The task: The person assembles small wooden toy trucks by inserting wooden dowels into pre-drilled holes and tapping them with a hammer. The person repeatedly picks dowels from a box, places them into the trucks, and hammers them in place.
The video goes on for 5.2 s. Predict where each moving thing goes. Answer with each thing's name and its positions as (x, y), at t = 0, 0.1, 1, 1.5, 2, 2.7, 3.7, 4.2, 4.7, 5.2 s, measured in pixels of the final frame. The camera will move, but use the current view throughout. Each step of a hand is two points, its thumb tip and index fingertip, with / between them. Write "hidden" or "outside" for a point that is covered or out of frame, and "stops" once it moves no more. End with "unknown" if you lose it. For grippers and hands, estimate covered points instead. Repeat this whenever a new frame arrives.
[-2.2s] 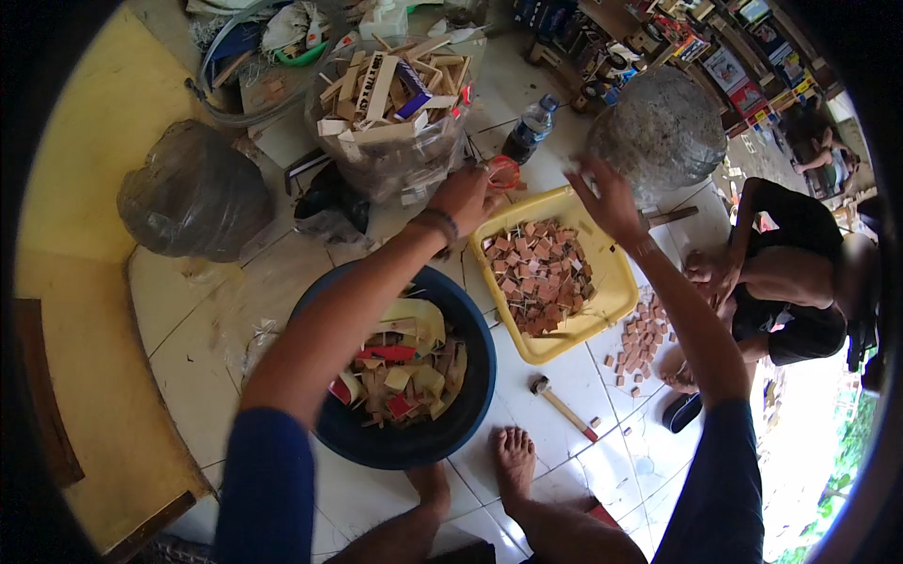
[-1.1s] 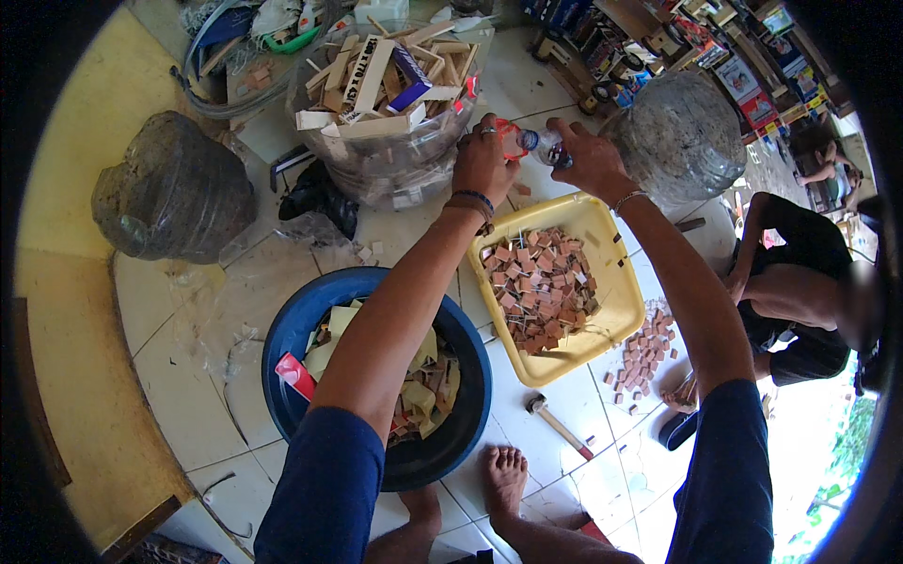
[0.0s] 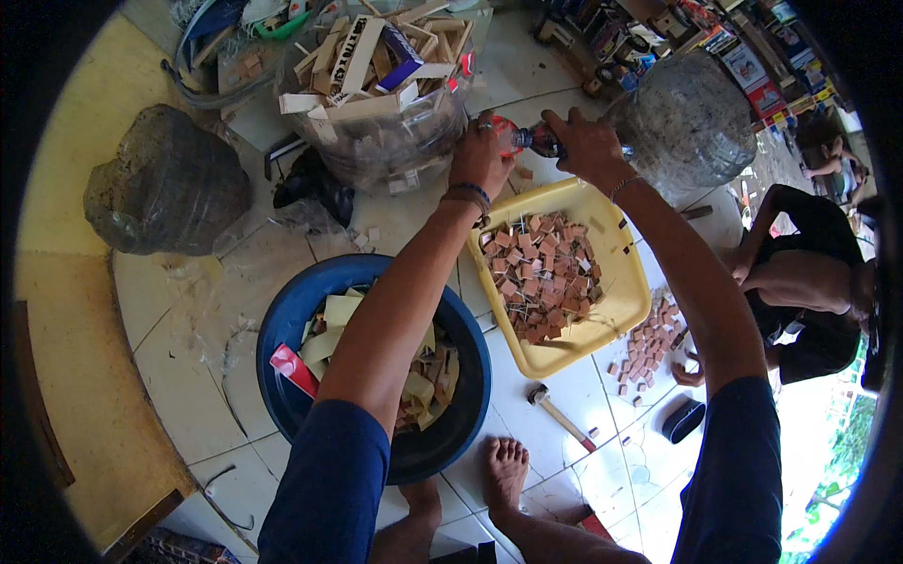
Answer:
red-orange plastic drink cup: (504, 137) (502, 137) (499, 137) (500, 137) (502, 137) (517, 163) hidden hidden hidden hidden
small plastic bottle of dark drink: (550, 141) (549, 141) (546, 139) (545, 138) (558, 121) (559, 132) stops
left hand: (512, 156)/(491, 115) (511, 157)/(490, 116) (512, 154)/(486, 121) (514, 151)/(488, 119) (518, 152)/(493, 116) (535, 179)/(501, 110) unknown
right hand: (564, 165)/(547, 114) (563, 164)/(545, 114) (563, 158)/(540, 110) (564, 159)/(541, 110) (540, 134)/(564, 88) (563, 142)/(612, 117) unknown

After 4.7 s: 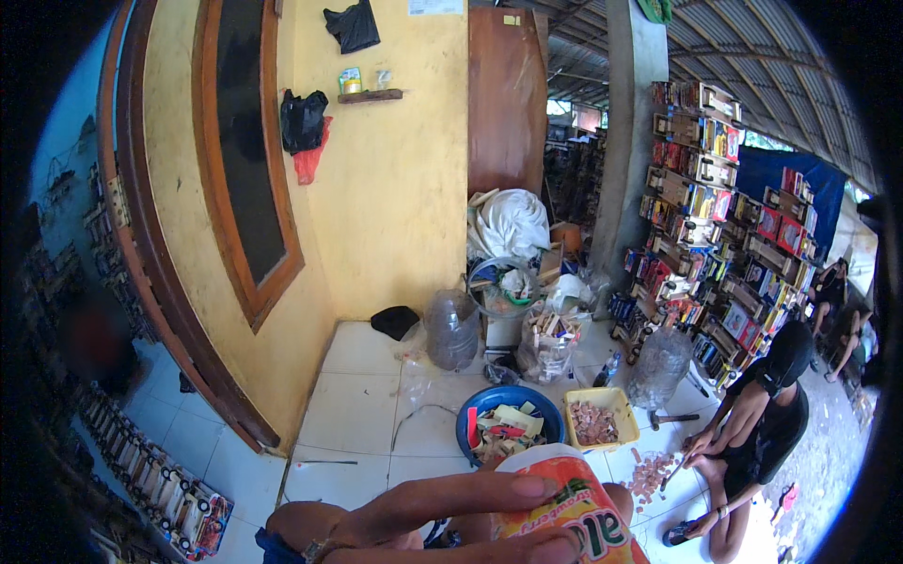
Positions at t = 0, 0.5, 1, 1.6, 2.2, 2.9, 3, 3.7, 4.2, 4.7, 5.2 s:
red-orange plastic drink cup: (567, 512) (656, 421) (664, 334) (593, 362) (570, 380) (567, 374) (567, 374) hidden hidden hidden hidden
small hammer with red-tipped wooden handle: (587, 494) (587, 494) (587, 494) (587, 494) (592, 501) (638, 549) outside hidden hidden hidden outside

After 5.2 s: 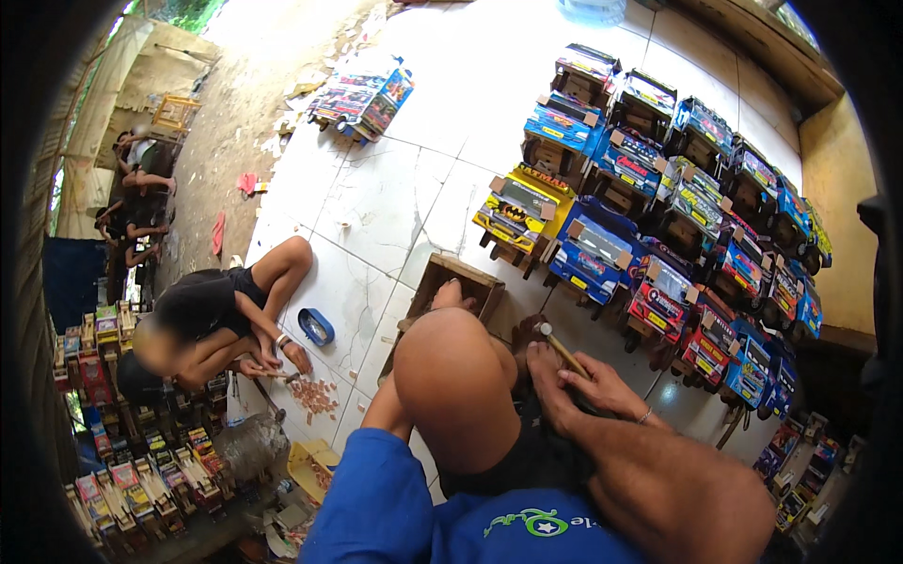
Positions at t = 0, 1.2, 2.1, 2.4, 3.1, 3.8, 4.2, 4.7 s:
small hammer with red-tipped wooden handle: (567, 357) (677, 416) (837, 368) (831, 346) (795, 426) (788, 406) (815, 344) (818, 333)
left hand: (469, 302)/(459, 285) (475, 288)/(475, 286) (823, 354)/(814, 330) (823, 325)/(814, 315) (799, 284)/(792, 276) stops
right hand: (568, 375)/(567, 369) (667, 440)/(672, 432) (813, 379)/(821, 357) (815, 340)/(816, 338) (797, 428)/(795, 414) (780, 427)/(787, 411) (807, 372)/(823, 352) (808, 368)/(829, 344)

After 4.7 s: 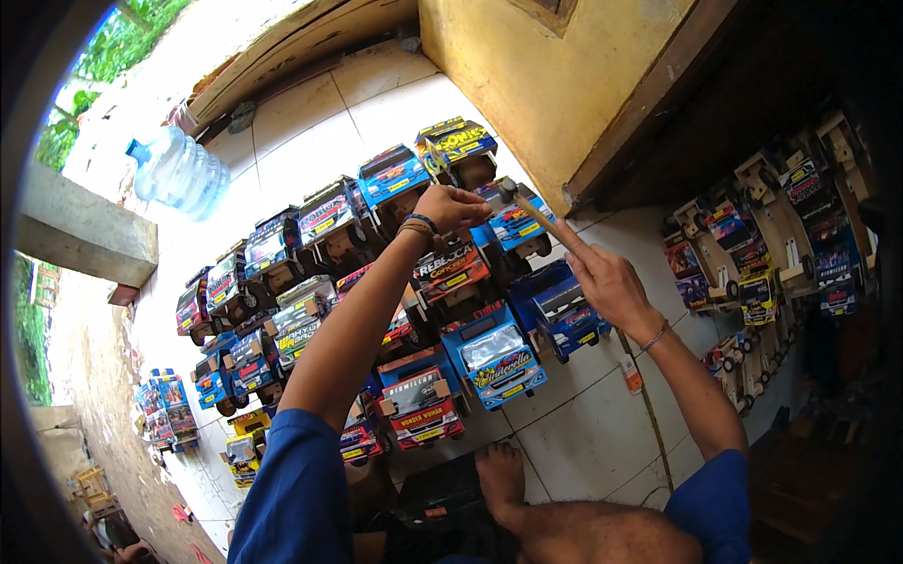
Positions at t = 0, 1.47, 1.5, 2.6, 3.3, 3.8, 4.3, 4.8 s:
small hammer with red-tipped wooden handle: (545, 223) (547, 210) (548, 205) (539, 183) (621, 335) (563, 490) (562, 538) (259, 533)
left hand: (487, 212)/(481, 208) (489, 209)/(483, 209) (489, 209)/(483, 209) (492, 198)/(485, 190) (460, 397)/(479, 389) (434, 532)/(438, 539) (407, 558)/outside (222, 555)/(211, 556)
right hand: (576, 260)/(566, 215) (580, 255)/(568, 214) (579, 251)/(572, 209) (524, 209)/(544, 214) (621, 385)/(608, 361) (560, 517)/(575, 492) (555, 554)/(570, 538) (311, 550)/(248, 527)

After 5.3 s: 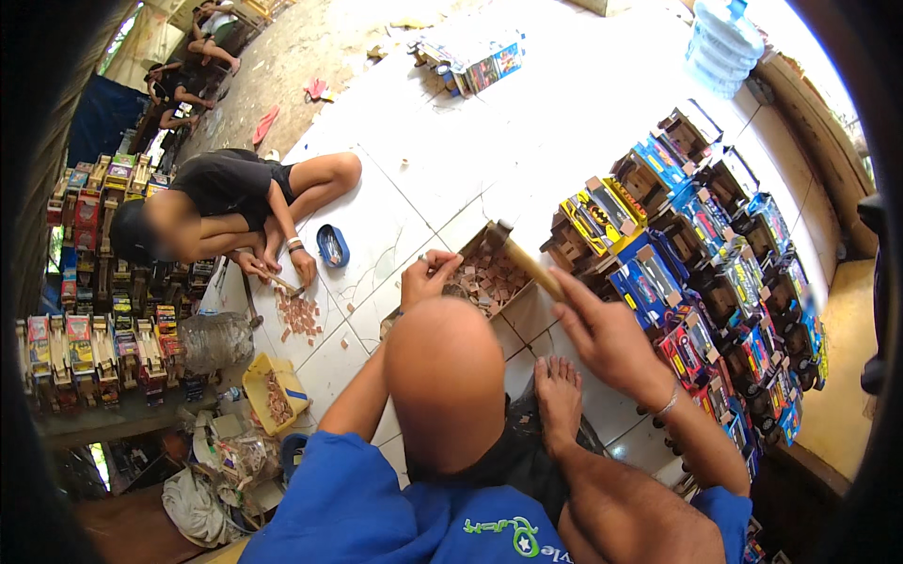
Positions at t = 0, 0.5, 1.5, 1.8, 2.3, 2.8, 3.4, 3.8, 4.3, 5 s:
small hammer with red-tipped wooden handle: (535, 269) (506, 306) (492, 298) (497, 297) (496, 292) (506, 288) (665, 244) (791, 392) (804, 473) (777, 477)
small wooden piece with pin: hidden hidden hidden hidden hidden hidden (602, 287) (746, 388) (777, 465) hidden
left hand: (457, 262)/(453, 260) (461, 297)/(456, 293) (472, 295)/(465, 295) (472, 295)/(466, 296) (470, 293)/(465, 296) (466, 292)/(454, 288) (591, 267)/(604, 237) (759, 369)/(756, 354) (783, 455)/(782, 450) (797, 412)/(795, 399)
right hand: (560, 314)/(560, 273) (523, 336)/(524, 306) (521, 331)/(505, 294) (524, 334)/(510, 296) (520, 329)/(510, 289) (518, 317)/(522, 288) (620, 308)/(627, 275) (745, 406)/(752, 395) (769, 480)/(776, 462) (769, 473)/(770, 463)

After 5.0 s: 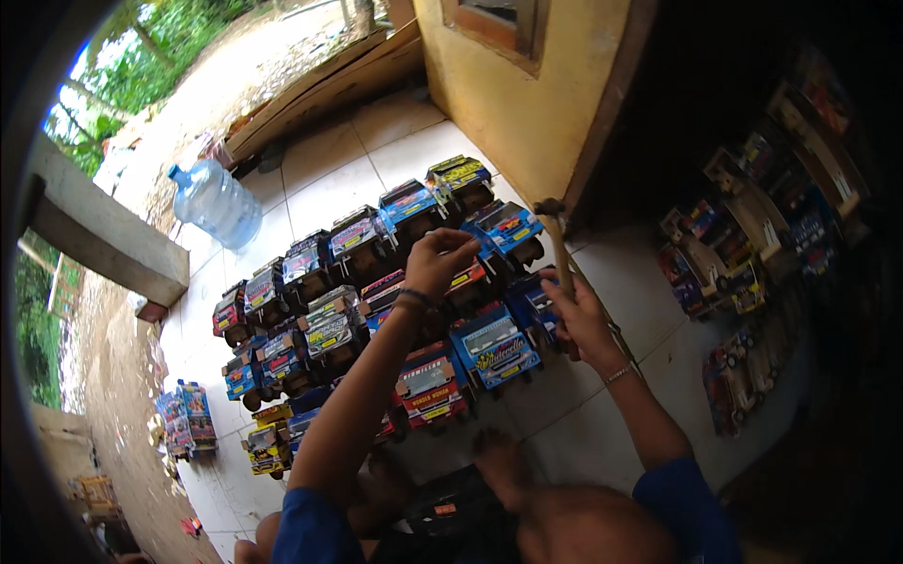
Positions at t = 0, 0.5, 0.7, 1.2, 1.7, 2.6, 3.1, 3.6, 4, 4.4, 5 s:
small hammer with red-tipped wooden handle: (562, 261) (580, 262) (579, 260) (568, 255) (532, 229) (524, 235) (530, 224) (519, 222) (531, 218) hidden hidden
left hand: (478, 244)/(470, 242) (491, 218)/(486, 215) (492, 224)/(486, 222) (492, 229)/(485, 227) (489, 232)/(482, 230) (488, 229)/(486, 225) (487, 227)/(483, 222) (488, 229)/(486, 222) (441, 282)/(443, 268) (273, 536)/(283, 542) (366, 534)/(362, 531)
right hand: (548, 284)/(542, 275) (569, 277)/(562, 276) (569, 276)/(563, 274) (565, 273)/(564, 261) (556, 260)/(542, 223) (560, 255)/(544, 222) (536, 249)/(539, 213) (523, 247)/(530, 220) (531, 240)/(531, 215) (529, 225)/(526, 205) (548, 201)/(547, 182)

